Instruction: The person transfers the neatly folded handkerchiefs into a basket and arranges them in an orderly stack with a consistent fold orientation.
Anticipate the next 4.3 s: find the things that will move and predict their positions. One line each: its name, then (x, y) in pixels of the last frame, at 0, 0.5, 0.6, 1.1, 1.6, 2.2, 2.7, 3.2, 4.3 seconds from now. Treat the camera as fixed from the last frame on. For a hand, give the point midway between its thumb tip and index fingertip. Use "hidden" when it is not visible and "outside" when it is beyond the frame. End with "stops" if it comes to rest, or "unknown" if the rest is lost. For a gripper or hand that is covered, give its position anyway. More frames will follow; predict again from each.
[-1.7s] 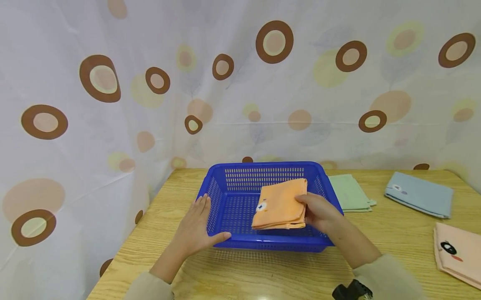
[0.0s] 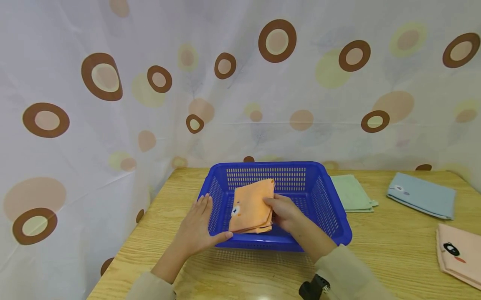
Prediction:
orange folded handkerchief: (253, 207) (243, 208) (243, 208) (235, 210) (234, 211) (236, 213) (240, 217) stops
right hand: (267, 196) (258, 197) (257, 197) (251, 199) (246, 201) (250, 208) (259, 206) (259, 207) (276, 195)

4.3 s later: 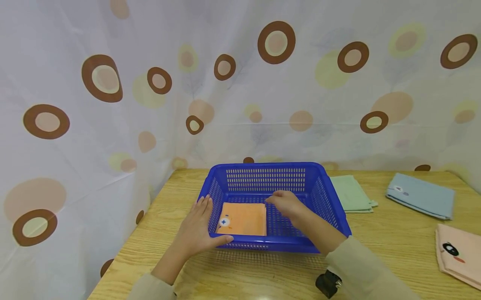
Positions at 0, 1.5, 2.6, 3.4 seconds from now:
right hand: (276, 195) (299, 178) (333, 170) (351, 173)

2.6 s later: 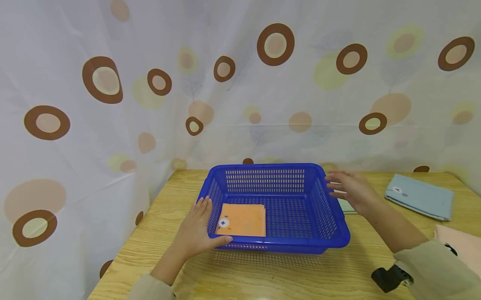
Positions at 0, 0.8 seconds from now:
right hand: (331, 171) (350, 174)

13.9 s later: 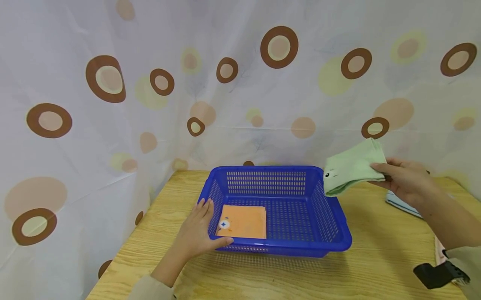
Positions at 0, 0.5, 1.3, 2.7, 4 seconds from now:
light green folded handkerchief: (354, 167) (339, 172) (311, 187) (289, 211) (290, 221)
right hand: (371, 162) (356, 167) (325, 179) (301, 205) (312, 217)

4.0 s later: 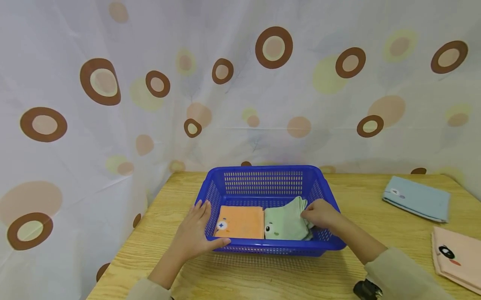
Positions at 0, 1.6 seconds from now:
right hand: (309, 216) (332, 187)

